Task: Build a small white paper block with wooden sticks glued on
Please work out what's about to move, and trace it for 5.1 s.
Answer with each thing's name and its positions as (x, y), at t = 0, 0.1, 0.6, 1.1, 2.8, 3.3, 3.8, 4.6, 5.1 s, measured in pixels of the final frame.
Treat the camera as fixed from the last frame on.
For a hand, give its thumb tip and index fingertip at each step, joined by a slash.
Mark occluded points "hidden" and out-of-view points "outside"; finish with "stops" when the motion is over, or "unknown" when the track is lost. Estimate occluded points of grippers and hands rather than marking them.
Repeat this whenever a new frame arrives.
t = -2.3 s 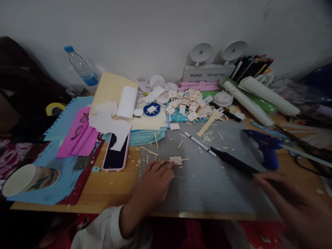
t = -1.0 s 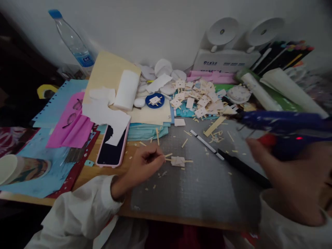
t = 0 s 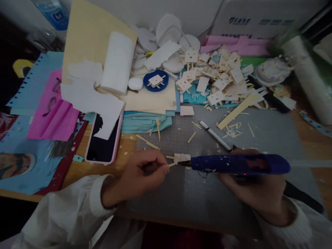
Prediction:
blue hot glue gun: (241, 165) (240, 165) (238, 165) (237, 166) (323, 158) stops
white paper block with sticks: (182, 158) (182, 158) (182, 158) (182, 158) (182, 158) (182, 158) (185, 159) (188, 165) (185, 166)
short wooden stick: (173, 165) (173, 165) (173, 164) (173, 165) (171, 156) (168, 152) (172, 149) (175, 170) (175, 171)
left hand: (168, 166)/(163, 175) (168, 166)/(164, 176) (169, 166)/(166, 175) (170, 168)/(167, 176) (167, 159)/(164, 167) (165, 156)/(162, 161) (167, 156)/(173, 152) (172, 173)/(164, 178) (172, 174)/(166, 181)

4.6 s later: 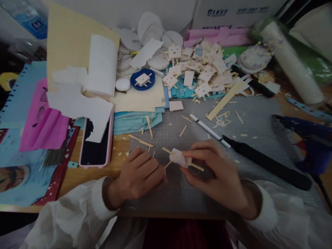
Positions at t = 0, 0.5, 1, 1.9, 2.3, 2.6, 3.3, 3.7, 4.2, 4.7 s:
white paper block with sticks: (179, 158) (177, 160) (175, 162) (181, 160) (179, 162) (179, 162) (175, 165) (176, 165) (177, 154) (177, 157)
short wooden stick: (168, 165) (169, 166) (168, 167) (175, 173) (174, 173) (175, 171) (171, 175) (170, 178) (173, 163) (172, 165)
left hand: (165, 168)/(158, 174) (166, 169)/(160, 177) (167, 170)/(162, 178) (167, 162)/(167, 173) (175, 175)/(174, 182) (175, 173)/(171, 179) (174, 172)/(171, 172) (172, 170)/(172, 171) (147, 144)/(153, 144) (132, 163)/(137, 165)
right hand: (186, 165)/(183, 156) (184, 167)/(180, 158) (182, 168)/(176, 158) (186, 170)/(192, 158) (184, 172)/(188, 163) (185, 171)/(189, 162) (183, 172)/(183, 169) (182, 173)/(184, 165) (183, 163)/(180, 155) (190, 135)/(183, 129)

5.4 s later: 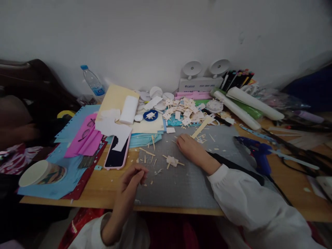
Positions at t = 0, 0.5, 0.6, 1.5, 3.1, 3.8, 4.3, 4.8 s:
blue hot glue gun: (257, 151) (257, 151) (257, 151) (257, 151) (257, 151) (261, 149) (237, 129) (204, 150)
short wooden stick: (176, 145) (176, 146) (176, 146) hidden (144, 168) (150, 169) (163, 148) (167, 152)
left hand: (143, 170)/(145, 173) (152, 166)/(156, 167) (152, 167)/(156, 168) (146, 168)/(148, 170) (144, 167)/(141, 162) (149, 171)/(149, 169) (162, 151)/(164, 148) (166, 156)/(165, 152)
right hand: (179, 143)/(178, 146) (181, 147)/(180, 147) (180, 147)/(179, 149) (176, 144)/(174, 147) (220, 167)/(213, 156) (254, 156)/(265, 158) (216, 136)/(225, 140) (196, 154)/(200, 149)

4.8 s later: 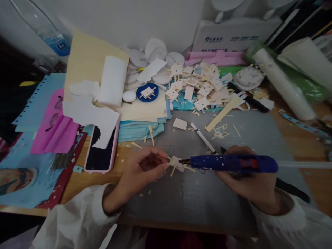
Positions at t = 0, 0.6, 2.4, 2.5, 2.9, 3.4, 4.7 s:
blue hot glue gun: (236, 164) (233, 169) (307, 151) stops
white paper block with sticks: (177, 164) (177, 164) (177, 164) (177, 164) (177, 164) (179, 164) (178, 173)
short wooden stick: (173, 172) (173, 172) (173, 172) (173, 172) (173, 172) hidden (185, 190)
short wooden stick: (172, 160) (173, 166) (179, 192) (188, 203) (215, 238) (240, 180) (184, 180)
left hand: (170, 167)/(168, 160) (172, 170)/(169, 162) (177, 198)/(168, 188) (185, 211)/(177, 199) (208, 244)/(193, 225) (184, 168)/(184, 157) (179, 189)/(176, 170)

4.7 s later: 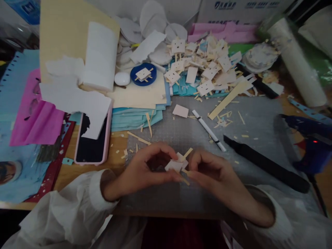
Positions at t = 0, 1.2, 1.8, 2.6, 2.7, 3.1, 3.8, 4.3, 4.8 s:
white paper block with sticks: (177, 164) (178, 166) (179, 168) (177, 169) (176, 169) (174, 169) (180, 160) (168, 178) (176, 195)
short wooden stick: (185, 181) hidden hidden (180, 187) (179, 187) (175, 187) (183, 182) (166, 205) (172, 225)
short wooden stick: (186, 172) (186, 170) (184, 173) (187, 181) (187, 181) (183, 183) (191, 173) (176, 193) (184, 216)
left hand: (180, 181)/(176, 161) (179, 180)/(179, 166) (180, 181)/(179, 167) (174, 166)/(178, 163) (175, 166)/(178, 164) (176, 168)/(176, 165) (174, 178)/(169, 157) (164, 206)/(158, 190) (167, 221)/(166, 204)
right hand: (185, 169)/(196, 178) (184, 169)/(194, 169) (182, 168)/(193, 171) (184, 169)/(187, 181) (183, 168)/(185, 182) (181, 173)/(179, 182) (195, 171)/(190, 177) (182, 205)/(174, 202) (190, 215)/(183, 201)

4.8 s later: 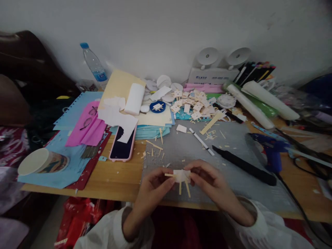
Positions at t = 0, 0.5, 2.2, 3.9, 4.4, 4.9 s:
white paper block with sticks: (182, 176) (184, 167) (180, 158) stops
short wooden stick: (180, 188) (179, 177) (182, 164) stops
short wooden stick: (188, 190) (187, 180) (187, 163) stops
left hand: (177, 178)/(176, 177) (179, 178)/(182, 184) unknown
right hand: (190, 173)/(186, 171) (192, 166)/(195, 166) (222, 158)/(217, 156) (221, 162)/(215, 158) (221, 161)/(215, 158) (218, 163)/(213, 159)

